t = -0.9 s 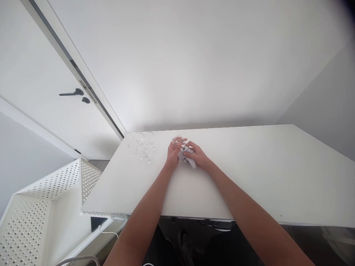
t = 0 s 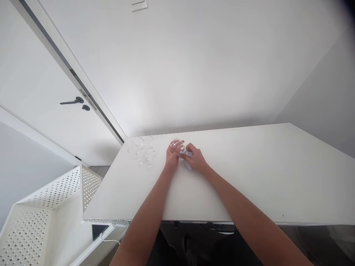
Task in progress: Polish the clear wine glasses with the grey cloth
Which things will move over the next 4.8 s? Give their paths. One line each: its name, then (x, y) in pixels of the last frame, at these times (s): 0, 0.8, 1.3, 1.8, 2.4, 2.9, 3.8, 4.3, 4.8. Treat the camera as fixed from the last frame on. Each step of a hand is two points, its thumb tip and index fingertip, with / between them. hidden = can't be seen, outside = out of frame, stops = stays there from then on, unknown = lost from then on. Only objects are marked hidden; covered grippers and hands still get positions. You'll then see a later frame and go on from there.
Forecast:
grey cloth: (187, 157) (191, 158) (188, 157) (197, 148) (194, 150) (195, 151) (192, 153) (186, 159) (189, 158)
right hand: (181, 155)/(189, 154) (189, 148)/(187, 152) (184, 152)/(188, 152) (204, 138)/(202, 142) (190, 147)/(191, 142) (192, 146)/(193, 142) (192, 146)/(189, 145) (186, 150)/(185, 148) (188, 145)/(189, 150)

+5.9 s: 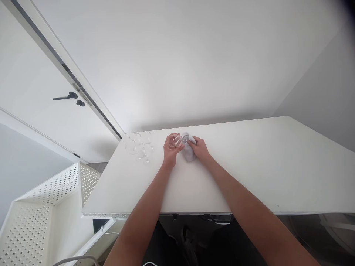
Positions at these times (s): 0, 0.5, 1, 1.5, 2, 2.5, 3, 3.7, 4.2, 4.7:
grey cloth: (189, 147) (189, 148) (192, 148) (191, 153) (180, 152) (182, 156) (206, 155) (188, 151) (142, 161) (183, 152)
clear wine glass: (177, 140) (178, 141) (180, 141) (174, 140) (175, 139) (181, 138) (217, 132) (223, 130) stops
clear wine glass: (144, 153) (144, 153) (144, 153) (144, 153) (144, 153) (144, 153) (144, 153) (144, 153) (143, 152) (172, 139)
left hand: (184, 145)/(179, 137) (184, 145)/(179, 137) (185, 145)/(180, 137) (179, 141)/(173, 134) (181, 142)/(173, 133) (185, 144)/(177, 134) (178, 140)/(176, 141) (176, 140)/(177, 144) (175, 142)/(176, 146) (172, 136)/(182, 142)
right hand: (188, 141)/(189, 144) (188, 141)/(188, 137) (189, 142)/(190, 143) (191, 146)/(188, 147) (183, 157)/(178, 151) (184, 158)/(181, 154) (206, 149)/(208, 147) (188, 149)/(184, 143) (141, 162)/(135, 149) (176, 141)/(178, 141)

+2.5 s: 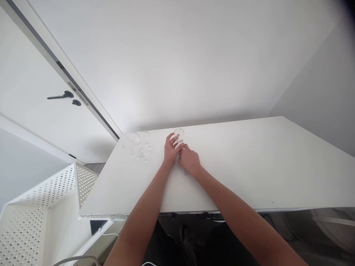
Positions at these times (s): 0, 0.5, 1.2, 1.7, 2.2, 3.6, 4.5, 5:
grey cloth: (180, 156) (204, 155) (186, 151) (141, 161) (182, 152) (183, 148) (185, 143) (196, 140)
clear wine glass: (180, 138) (215, 132) (222, 130) stops
clear wine glass: (143, 153) (143, 153) (143, 153) (141, 152) (170, 139) (169, 140) stops
left hand: (183, 144)/(175, 134) (177, 140)/(175, 140) (175, 140)/(176, 144) (173, 142)/(174, 146) (170, 136)/(180, 142) (177, 141)/(174, 138) (169, 137)/(168, 138) (172, 139)/(170, 139)
right hand: (182, 157)/(180, 154) (204, 148)/(206, 147) (186, 149)/(182, 142) (140, 162)/(134, 149) (174, 140)/(176, 141) (189, 143)/(188, 134) (191, 138)/(191, 140) (201, 135)/(204, 139)

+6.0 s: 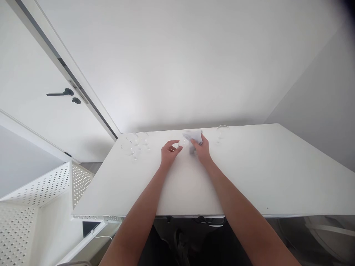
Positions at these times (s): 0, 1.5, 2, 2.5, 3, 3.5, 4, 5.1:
grey cloth: (194, 140) (190, 148) (188, 147) (187, 148) (188, 148) (188, 147) (194, 144) (200, 139)
left hand: (182, 147)/(180, 143) (172, 144)/(172, 150) (171, 142)/(170, 147) (171, 143)/(170, 148) (173, 143)/(171, 148) (174, 143)/(171, 148) (179, 147)/(178, 149) (181, 148)/(183, 153)
right hand: (192, 139)/(194, 139) (192, 141)/(186, 141) (192, 138)/(187, 135) (190, 139)/(186, 138) (190, 139)/(186, 138) (192, 138)/(187, 138) (198, 135)/(195, 134) (209, 133)/(209, 128)

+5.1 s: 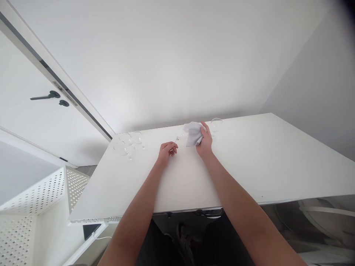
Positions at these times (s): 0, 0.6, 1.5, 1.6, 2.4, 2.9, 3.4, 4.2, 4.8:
grey cloth: (193, 134) (186, 139) (186, 136) (185, 137) (188, 138) (188, 139) (186, 136) (185, 138) (187, 139)
left hand: (174, 145)/(176, 149) (178, 147)/(179, 152) (175, 142)/(177, 147) (174, 142)/(176, 147) (174, 143)/(175, 149) (174, 142)/(175, 148) (182, 146)/(181, 151) (178, 148)/(178, 150) (181, 147)/(178, 152)
right hand: (201, 128)/(201, 123) (199, 126)/(186, 127) (194, 133)/(191, 125) (192, 135)/(191, 127) (188, 133)/(187, 131) (186, 136)/(184, 132) (190, 139)/(186, 134) (185, 140)/(182, 138) (189, 131)/(188, 133)

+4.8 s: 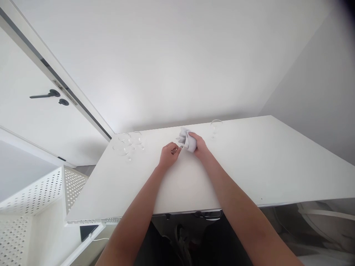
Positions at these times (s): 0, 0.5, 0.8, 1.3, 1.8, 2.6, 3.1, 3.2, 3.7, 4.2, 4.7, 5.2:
grey cloth: (187, 140) (186, 135) (178, 142) (181, 143) (177, 151) (176, 152) (175, 152) (176, 151) (186, 141) stops
clear wine glass: (184, 139) (184, 137) (180, 135) (182, 134) (173, 139) (169, 140) (170, 139) (169, 139) (165, 138) (169, 140) (173, 141) (173, 142)
left hand: (182, 148)/(179, 153) (182, 146)/(181, 148) (179, 145)/(176, 142) (175, 148)/(176, 141) (171, 139)/(174, 136) (168, 139)/(171, 135) (166, 139)/(170, 135) (166, 139)/(170, 134) (166, 141)/(161, 136) (177, 145)/(166, 137) (181, 147)/(169, 139) (181, 147)/(170, 139)
right hand: (190, 132)/(188, 134) (198, 127)/(185, 131) (183, 135)/(177, 138) (178, 137)/(178, 139) (172, 148)/(170, 149) (173, 148)/(172, 149) (173, 151)/(173, 150) (174, 147)/(174, 148) (185, 139)/(185, 136) (180, 140)/(182, 140) stops

